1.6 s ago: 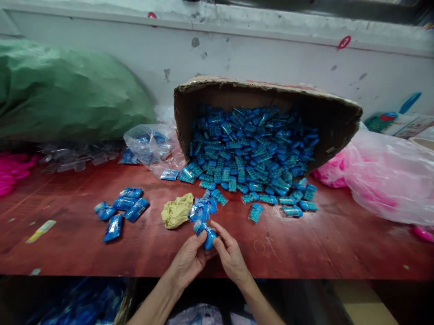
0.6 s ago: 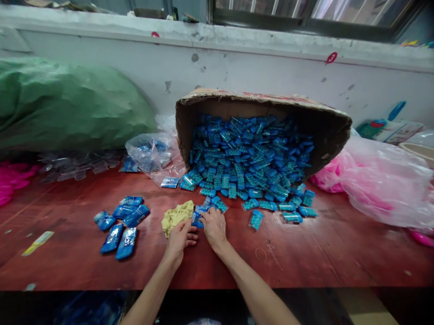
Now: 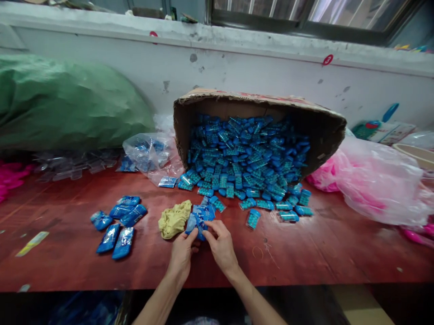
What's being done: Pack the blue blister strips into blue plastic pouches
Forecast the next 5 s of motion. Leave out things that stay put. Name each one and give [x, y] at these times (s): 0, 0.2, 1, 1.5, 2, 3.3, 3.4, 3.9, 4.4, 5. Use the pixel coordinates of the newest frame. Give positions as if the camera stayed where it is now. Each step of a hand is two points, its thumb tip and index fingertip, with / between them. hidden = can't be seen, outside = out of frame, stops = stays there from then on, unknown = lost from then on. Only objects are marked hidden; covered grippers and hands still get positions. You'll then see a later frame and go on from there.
blue plastic pouch: [201, 230] [206, 237] [201, 238] [199, 229] [199, 234] [194, 234] [193, 231] [195, 233] [202, 238] [207, 242]
blue blister strip: [253, 218] [253, 218] [248, 219] [223, 235] [214, 238] [211, 243] [215, 241] [213, 243] [231, 230] [231, 230]
left hand: [200, 229]/[199, 232] [204, 232]/[203, 234] [196, 230]/[196, 233] [193, 228]/[193, 235] [193, 229]/[195, 232] [188, 228]/[189, 232] [187, 229]/[190, 233] [189, 234]/[193, 235] [196, 233]/[199, 235] [201, 236]/[201, 241]
right hand: [206, 231]/[203, 223] [205, 230]/[204, 228] [247, 212]/[249, 207] [228, 227]/[228, 225] [221, 232]/[225, 232] [219, 238]/[221, 242] [222, 236]/[225, 239] [220, 237]/[221, 241] [207, 236]/[209, 225] [212, 241]/[212, 225]

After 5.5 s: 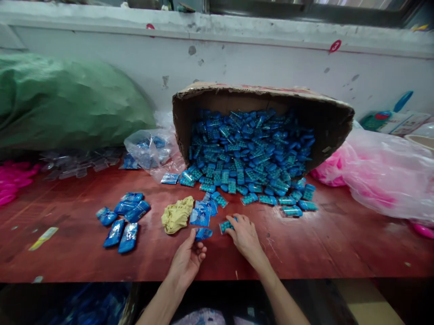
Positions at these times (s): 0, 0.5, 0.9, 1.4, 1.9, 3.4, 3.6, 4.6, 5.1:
blue plastic pouch: [203, 234] [202, 228] [201, 229] [199, 230] [198, 230] [204, 232] [208, 226] [214, 227] [210, 226]
blue blister strip: [227, 226] [221, 235] [218, 233] [213, 242] [212, 242] [209, 238] [212, 230] [216, 230] hidden
left hand: [196, 230]/[198, 237] [195, 228]/[197, 233] [196, 227]/[196, 232] [194, 225]/[194, 228] [192, 224]/[192, 225] [205, 220]/[207, 223] [208, 217]/[211, 219] [212, 223]/[216, 221] [214, 227]/[219, 226]
right hand: [228, 229]/[226, 219] [225, 226]/[226, 228] [224, 227]/[225, 231] [214, 238]/[217, 238] [215, 243]/[213, 237] [211, 240]/[208, 229] [215, 231]/[214, 225] [214, 235]/[212, 218] [217, 237]/[214, 221]

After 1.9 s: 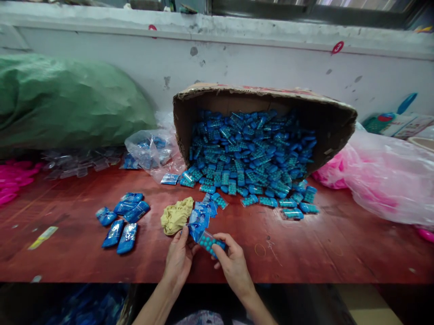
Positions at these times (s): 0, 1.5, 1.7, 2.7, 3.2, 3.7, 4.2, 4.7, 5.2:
blue plastic pouch: [197, 232] [202, 234] [206, 228] [213, 230] [209, 229] [195, 223] [100, 228] stops
blue blister strip: [211, 245] [208, 241] [211, 233] [215, 232] hidden hidden hidden hidden hidden
left hand: [190, 226]/[191, 227] [204, 222]/[206, 225] [207, 219]/[210, 221] [211, 225]/[215, 223] [212, 230]/[218, 228] [194, 222]/[201, 221] [177, 213]/[173, 202] [179, 205]/[180, 205] [199, 220]/[195, 221]
right hand: [214, 245]/[212, 239] [209, 242]/[207, 231] [214, 233]/[213, 227] [212, 238]/[211, 220] [215, 240]/[213, 223] [211, 239]/[208, 225] [189, 225]/[188, 208] [203, 220]/[201, 215] [207, 219]/[203, 217]

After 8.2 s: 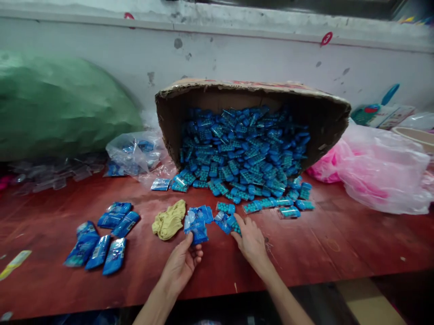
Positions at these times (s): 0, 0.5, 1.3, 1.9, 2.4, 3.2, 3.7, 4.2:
blue blister strip: [234, 225] [235, 220] [222, 233] [218, 238] [217, 236] [225, 229] [222, 236] [218, 237]
left hand: [194, 234]/[195, 239] [193, 238]/[196, 245] [196, 236]/[199, 242] [193, 235]/[196, 237] [192, 230]/[193, 232] [196, 228]/[199, 234] [198, 227]/[199, 227] [197, 223]/[197, 223]
right hand: [235, 232]/[234, 217] [234, 223]/[234, 206] [223, 231]/[228, 220] [219, 241]/[230, 230] [219, 241]/[229, 232] [225, 237]/[236, 229] [223, 243]/[231, 235] [222, 247]/[226, 242]

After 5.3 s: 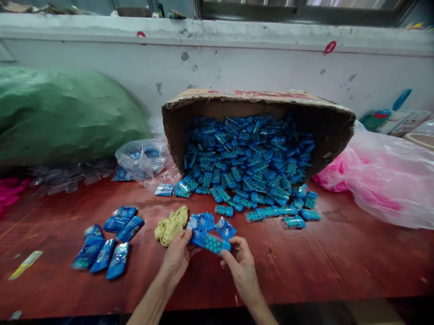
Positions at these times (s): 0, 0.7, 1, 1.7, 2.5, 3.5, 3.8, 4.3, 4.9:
blue plastic pouch: [198, 237] [197, 237] [197, 238] [197, 239] [205, 240] [209, 245] [206, 243] [101, 229] [101, 229]
left hand: [196, 230]/[194, 233] [194, 231]/[194, 233] [194, 231]/[194, 232] [194, 232]/[195, 235] [206, 230]/[203, 227] [210, 243]/[215, 241] [210, 240]/[215, 242] [148, 230]/[157, 223] [177, 219]/[175, 221]
right hand: [224, 248]/[229, 244] [226, 243]/[230, 243] [227, 245]/[232, 243] [223, 252]/[228, 247] [210, 254]/[216, 251] [212, 255]/[210, 235] [213, 253]/[213, 235] [211, 230]/[208, 222] [222, 212]/[220, 204]

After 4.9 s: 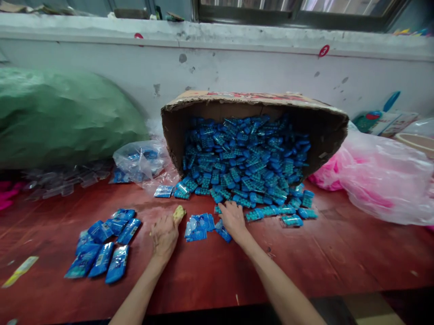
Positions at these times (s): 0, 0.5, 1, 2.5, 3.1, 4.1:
blue plastic pouch: [222, 231] [224, 230] [206, 246] [186, 236] [166, 240] [190, 248]
left hand: [176, 221]/[174, 223] [193, 238]/[190, 229] [207, 239]/[205, 242] [189, 230]/[187, 230] [170, 235]/[170, 237] [187, 238]/[187, 242]
right hand: [221, 213]/[219, 205] [230, 232]/[227, 233] [208, 239]/[209, 234] [192, 228]/[190, 236] [179, 221]/[174, 224] [221, 216]/[221, 212]

